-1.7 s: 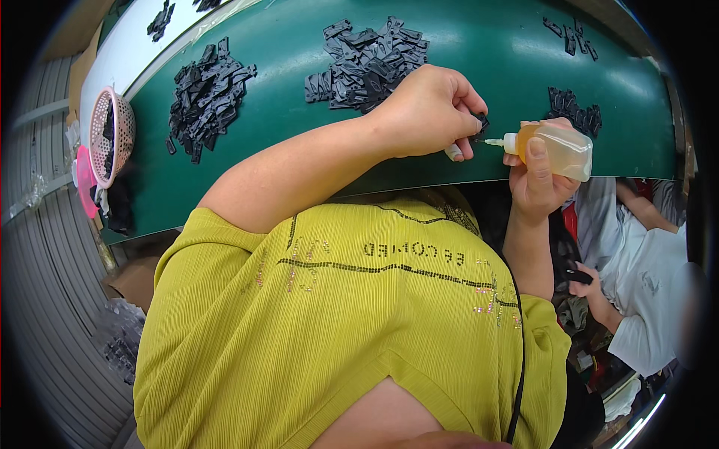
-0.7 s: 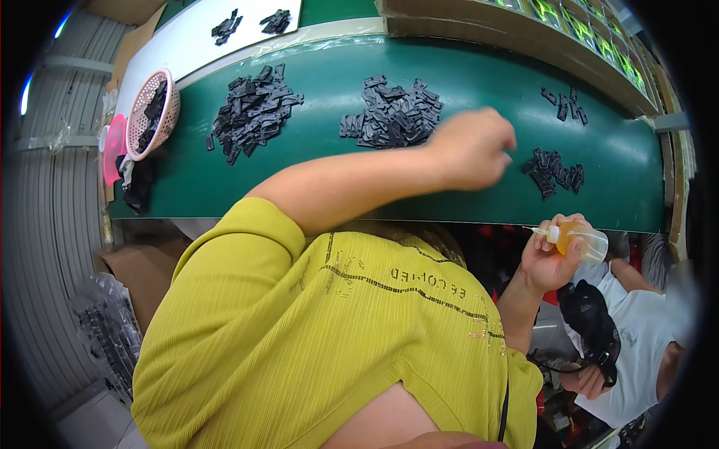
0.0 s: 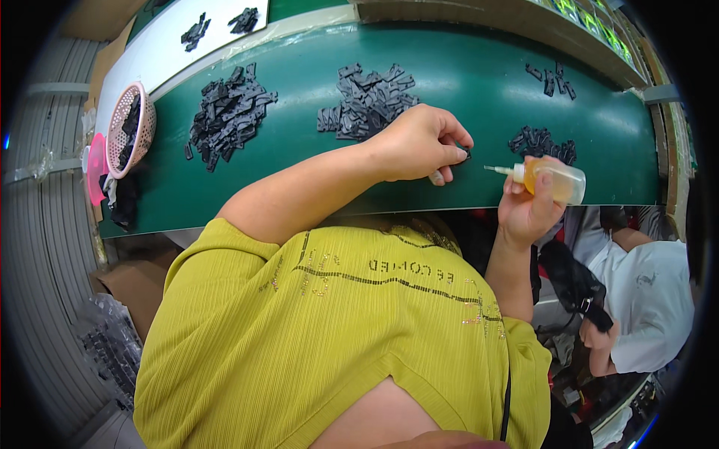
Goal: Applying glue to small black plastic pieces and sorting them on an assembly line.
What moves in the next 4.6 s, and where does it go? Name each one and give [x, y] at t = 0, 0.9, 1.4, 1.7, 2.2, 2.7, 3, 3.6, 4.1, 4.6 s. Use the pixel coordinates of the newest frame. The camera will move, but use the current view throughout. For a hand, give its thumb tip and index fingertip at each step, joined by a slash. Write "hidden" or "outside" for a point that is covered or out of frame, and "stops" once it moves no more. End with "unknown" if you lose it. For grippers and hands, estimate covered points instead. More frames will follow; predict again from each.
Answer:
clear squeeze bottle of amber glue: [552, 181] [527, 172] [539, 168] [544, 180] [547, 173] [535, 170] stops
left hand: [466, 158]/[466, 147] [457, 169]/[459, 163] [461, 164]/[464, 158] [460, 171]/[465, 165] [463, 148]/[467, 141] [459, 154]/[466, 144] [460, 155]/[467, 145] unknown
right hand: [544, 175]/[550, 157] [512, 163]/[518, 159] [527, 163]/[532, 155] [539, 175]/[543, 161] [545, 167]/[541, 152] [529, 165]/[531, 151] [527, 166]/[532, 149] [527, 164]/[530, 151] [521, 165]/[529, 151] [518, 160]/[529, 148]

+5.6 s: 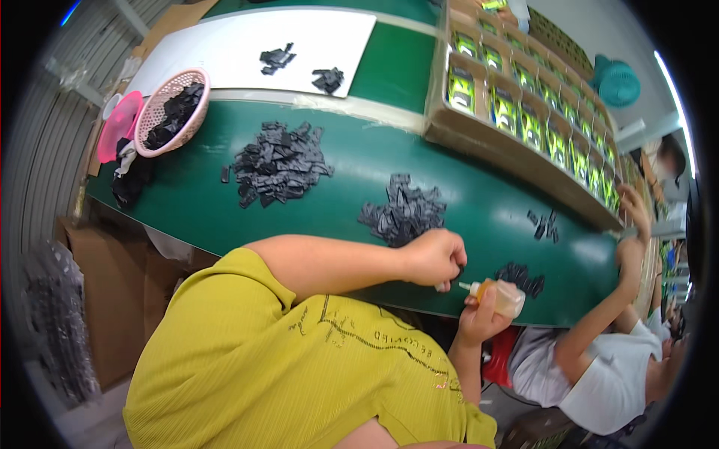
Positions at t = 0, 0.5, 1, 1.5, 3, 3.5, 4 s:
clear squeeze bottle of amber glue: [499, 296] [526, 295] [534, 310] [525, 306] [511, 302] [515, 303] [505, 304]
small black plastic piece: [461, 269] [465, 268] [511, 268] hidden hidden hidden hidden
left hand: [456, 271]/[460, 268] [458, 268]/[464, 264] [504, 272]/[507, 263] [431, 186]/[427, 174] [457, 285]/[458, 276] [456, 284]/[456, 276] unknown
right hand: [489, 289]/[500, 281] [532, 293]/[523, 280] [541, 309]/[532, 293] [528, 307]/[522, 289] [502, 293]/[514, 286] [514, 294]/[516, 288] [496, 298]/[507, 291]

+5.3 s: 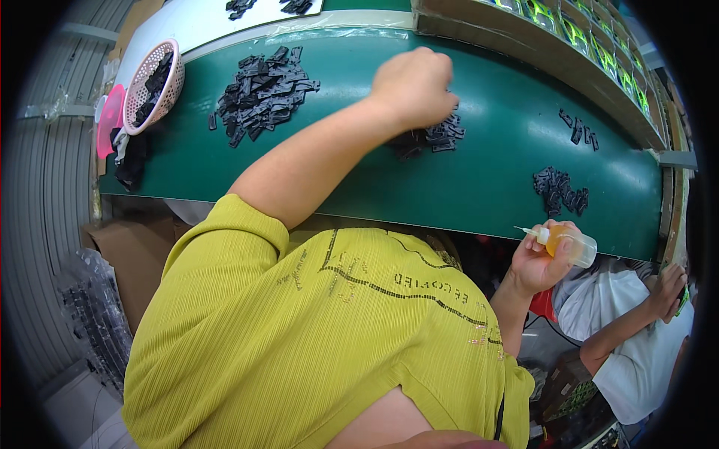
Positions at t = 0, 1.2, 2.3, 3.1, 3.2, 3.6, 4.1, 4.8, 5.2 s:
clear squeeze bottle of amber glue: [570, 244] [552, 215] [545, 219] [566, 221] [579, 234] [583, 249] [567, 227] [546, 207] [547, 206]
small black plastic piece: hidden [490, 189] [488, 190] [487, 187] [489, 186] [538, 184] hidden hidden hidden
left hand: [453, 101]/[443, 89] [486, 193]/[487, 182] [487, 191]/[486, 183] [487, 190]/[486, 182] [489, 187]/[490, 179] [528, 185]/[529, 170] [456, 106]/[444, 93] [478, 188]/[481, 182] [480, 189]/[483, 183]
right hand: [567, 244]/[569, 226] [541, 202]/[553, 196] [534, 210]/[544, 202] [561, 217]/[564, 206] [579, 234]/[576, 217] [584, 249]/[579, 228] [570, 230]/[563, 207] [536, 195]/[545, 188] [536, 195]/[543, 190]

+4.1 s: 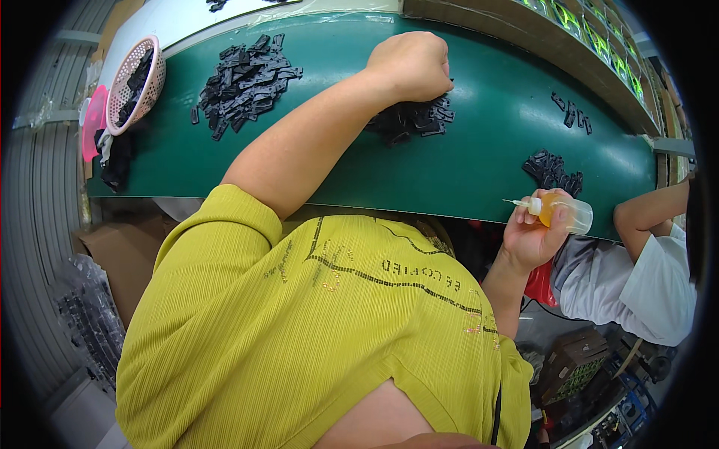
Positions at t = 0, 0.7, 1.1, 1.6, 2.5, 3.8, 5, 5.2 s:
clear squeeze bottle of amber glue: [563, 212] [541, 191] [542, 191] [542, 192] [541, 192] [564, 203] [569, 209] [573, 209]
small black plastic piece: hidden [476, 170] [477, 170] [476, 169] [475, 169] [475, 168] [516, 123] [516, 123]
left hand: [445, 89]/[432, 77] [470, 172]/[472, 166] [473, 174]/[475, 167] [470, 172]/[472, 166] [469, 173]/[472, 167] [472, 169]/[472, 164] [478, 267]/[509, 263] [457, 281]/[512, 279]
right hand: [566, 215]/[558, 191] [530, 179]/[539, 172] [530, 179]/[537, 174] [529, 178]/[536, 173] [528, 179]/[537, 174] [561, 198]/[558, 184] [572, 203]/[569, 190] [571, 203]/[571, 194]

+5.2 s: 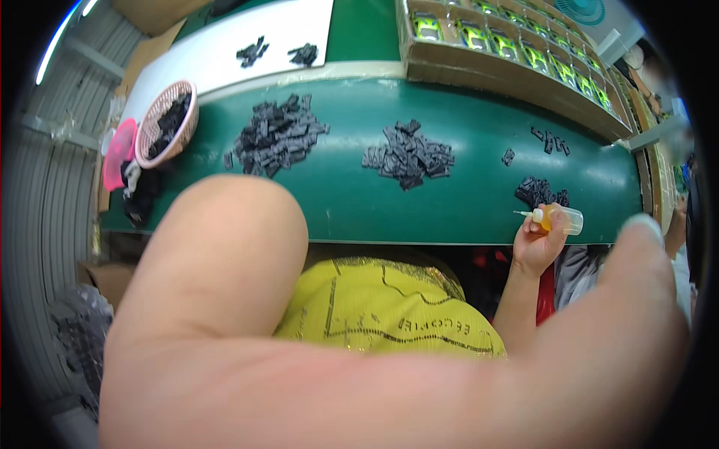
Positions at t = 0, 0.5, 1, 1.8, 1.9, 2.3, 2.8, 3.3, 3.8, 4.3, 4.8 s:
clear squeeze bottle of amber glue: [561, 219] [555, 203] [501, 172] outside outside [318, 4] outside outside [428, 6] [467, 204] [528, 220]
left hand: [483, 224]/[515, 208] [463, 331]/[505, 321] [492, 198]/[490, 153] [360, 2]/outside [344, 0]/outside [328, 15]/[308, 8] unknown
right hand: [558, 214]/[557, 207] [547, 197]/[543, 191] [530, 173]/[500, 157] [249, 256]/[251, 227] [233, 281]/[234, 249] [191, 317]/[185, 298] [194, 322]/[190, 306] [213, 338]/[205, 319] [239, 381]/[226, 356] [437, 228]/[465, 184] [538, 229]/[529, 213]

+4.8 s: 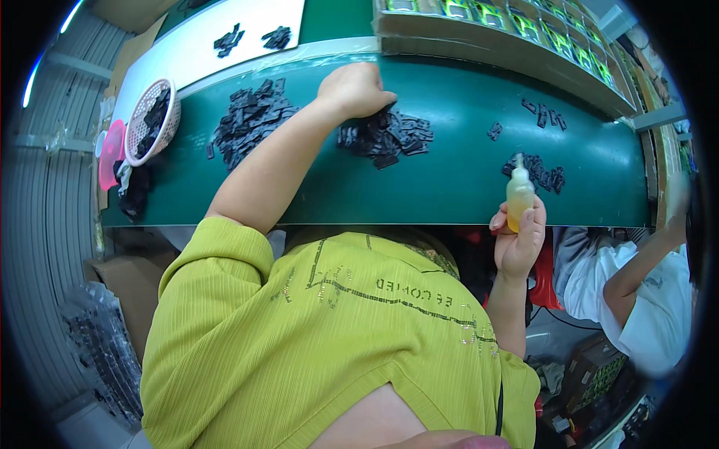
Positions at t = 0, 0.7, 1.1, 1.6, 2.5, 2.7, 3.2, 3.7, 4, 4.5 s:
clear squeeze bottle of amber glue: [520, 200] [509, 127] [516, 195] [511, 185] [518, 192] [515, 193] [514, 189] [518, 183] [519, 179] [578, 139]
small black plastic piece: hidden [385, 89] [412, 117] [451, 166] [450, 178] [449, 179] [450, 176] [444, 178] [448, 175] [445, 181]
left hand: [393, 98]/[372, 93] [388, 92]/[375, 89] [429, 129]/[412, 119] [445, 162]/[452, 160] [445, 184]/[449, 175] stops
right hand: [531, 210]/[522, 193] [529, 131]/[513, 117] [527, 201]/[522, 180] [534, 183]/[508, 167] [502, 186]/[526, 173] [500, 185]/[523, 176] [499, 183]/[522, 175] [510, 179]/[523, 171] [513, 174]/[523, 165] [582, 136]/[580, 114]

